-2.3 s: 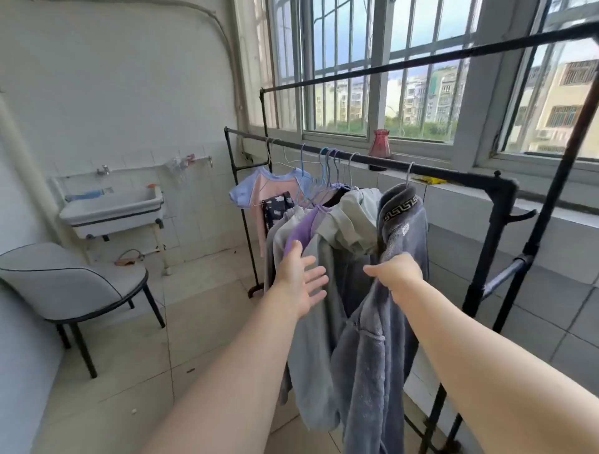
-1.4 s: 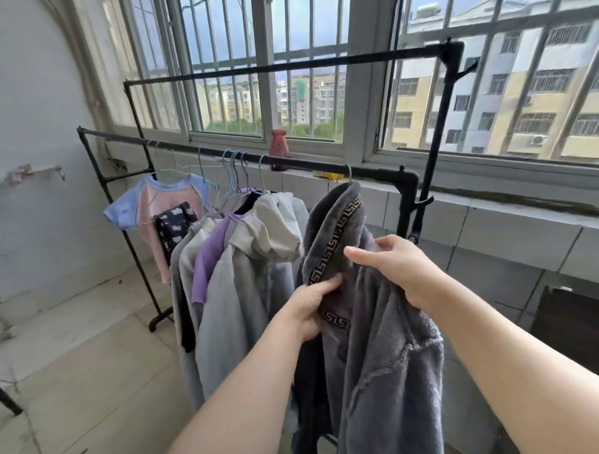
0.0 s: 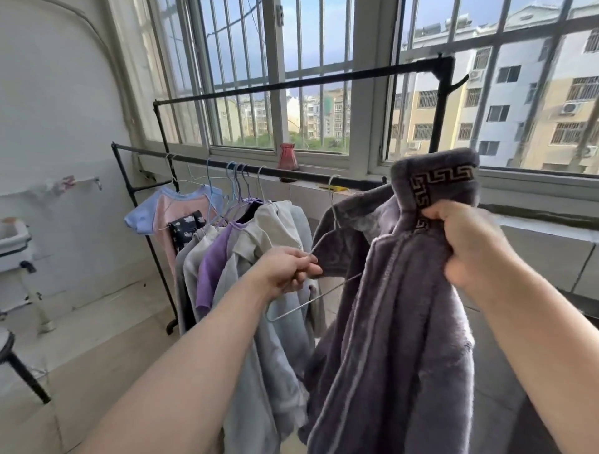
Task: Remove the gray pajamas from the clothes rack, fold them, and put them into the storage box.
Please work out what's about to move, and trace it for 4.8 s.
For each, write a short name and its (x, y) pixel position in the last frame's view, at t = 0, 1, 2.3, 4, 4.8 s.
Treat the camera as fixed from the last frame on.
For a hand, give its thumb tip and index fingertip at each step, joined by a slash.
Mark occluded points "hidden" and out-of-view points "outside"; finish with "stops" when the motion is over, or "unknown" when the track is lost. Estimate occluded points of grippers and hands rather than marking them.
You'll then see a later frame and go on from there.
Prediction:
gray fleece pajama top: (393, 323) (326, 411) hidden hidden hidden
pale wire clothes hanger: (328, 255) (323, 242) hidden hidden hidden
left hand: (309, 263)/(314, 263) (228, 298)/(231, 276) unknown
right hand: (416, 211)/(416, 203) (301, 299)/(298, 300) outside unknown

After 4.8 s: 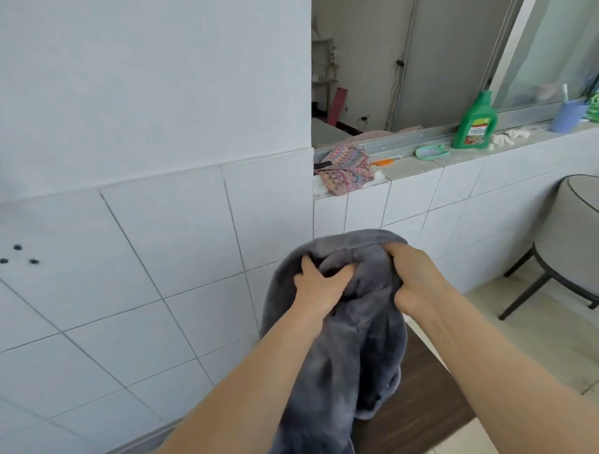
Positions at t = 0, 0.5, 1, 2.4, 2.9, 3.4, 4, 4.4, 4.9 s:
gray fleece pajama top: (339, 346) (355, 376) (359, 386) (337, 364) (350, 368) (343, 382) (353, 364) (350, 357) (340, 376)
right hand: (375, 244)/(365, 251) (388, 287)/(390, 277) (388, 310)/(384, 306) (382, 292)/(388, 295) (384, 262)/(384, 280) (362, 310)/(356, 292) (416, 232)/(410, 240) (422, 211)/(425, 220) (366, 294)/(369, 285)

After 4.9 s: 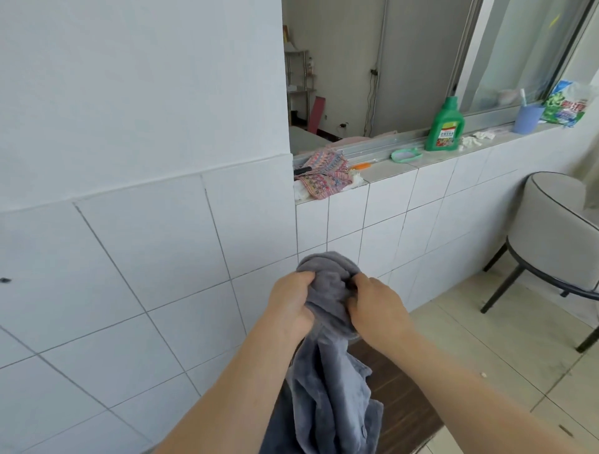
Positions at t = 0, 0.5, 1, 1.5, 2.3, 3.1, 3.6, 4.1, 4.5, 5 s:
gray fleece pajama top: (328, 374) (319, 366) (327, 369) (321, 376) (320, 380) (331, 372) (318, 366) (356, 321) (321, 344) (334, 362)
right hand: (348, 292)/(351, 283) (347, 266)/(346, 251) (329, 272)/(338, 257) (342, 277)/(332, 280) (344, 267)/(338, 259) (386, 267)/(380, 264) (325, 325)/(341, 319) (416, 208)/(413, 210) (330, 284)/(322, 291) (355, 224)/(346, 247)

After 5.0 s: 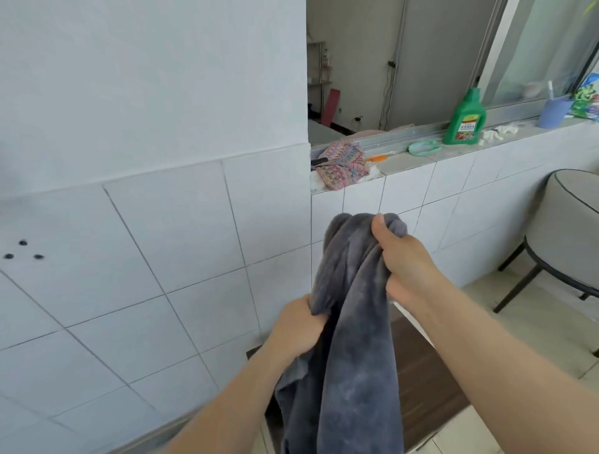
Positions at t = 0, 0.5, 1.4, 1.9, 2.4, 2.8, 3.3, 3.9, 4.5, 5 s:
gray fleece pajama top: (348, 346) (334, 340) (346, 349) (338, 353) (352, 356) (343, 355) (345, 359) (347, 354) (349, 364) (350, 364)
left hand: (333, 310)/(329, 306) (322, 215)/(327, 220) (309, 297)/(311, 284) (325, 256)/(332, 260) (349, 287)/(344, 287) (335, 285)/(328, 292) (340, 247)/(333, 253) (312, 237)/(311, 239) (337, 240)/(349, 252) (338, 266)/(349, 260)
right hand: (374, 211)/(363, 235) (360, 249)/(378, 242) (400, 238)/(388, 247) (323, 291)/(329, 283) (364, 247)/(350, 259) (381, 264)/(380, 258) (343, 310)/(353, 282) (367, 276)/(365, 233) (365, 259)/(365, 260) (377, 252)/(388, 272)

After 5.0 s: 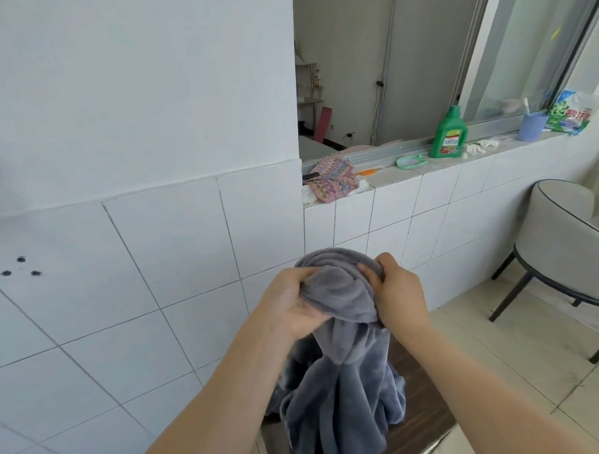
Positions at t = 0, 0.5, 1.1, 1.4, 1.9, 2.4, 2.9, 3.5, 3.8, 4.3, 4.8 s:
gray fleece pajama top: (342, 370) (340, 374) (335, 374) (336, 368) (339, 358) (332, 358) (329, 368) (327, 373) (331, 377) (332, 382) (327, 355)
left hand: (329, 274)/(339, 268) (329, 262)/(340, 265) (338, 250)/(356, 263) (323, 231)/(354, 249) (331, 326)/(328, 293) (303, 313)/(280, 273) (318, 266)/(326, 259) (330, 281)/(325, 273) (323, 271)/(328, 257) (350, 285)/(342, 272) (331, 267)/(314, 214)
right hand: (365, 261)/(376, 279) (344, 286)/(340, 299) (337, 304)/(326, 281) (342, 289)/(334, 284) (370, 254)/(373, 248) (431, 196)/(430, 195) (364, 278)/(370, 264) (354, 265)/(354, 270) (360, 276)/(352, 281) (373, 252)/(363, 247) (398, 191)/(364, 197)

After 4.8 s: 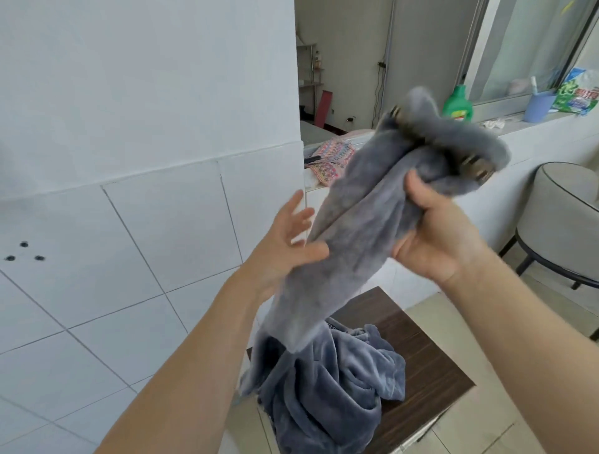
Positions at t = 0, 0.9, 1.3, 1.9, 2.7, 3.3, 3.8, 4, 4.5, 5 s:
gray fleece pajama top: (332, 332) (370, 283) (368, 305) (359, 285) (340, 273) (334, 333) (368, 358) (368, 365) stops
left hand: (336, 247)/(318, 195) (361, 256)/(335, 202) (341, 182)/(346, 176) (310, 203)/(302, 210) (247, 159)/(265, 181) (305, 244)/(308, 204) (367, 312)/(351, 277) (383, 317)/(360, 288) (384, 341)/(383, 332) (370, 337)/(370, 337)
right hand: (404, 168)/(370, 174) (395, 160)/(395, 163) (360, 208)/(407, 151) (390, 172)/(404, 172) (466, 147)/(448, 151) (399, 242)/(409, 223) (409, 306)/(414, 285) (417, 314)/(427, 302) (393, 346)/(401, 351) (401, 344)/(401, 343)

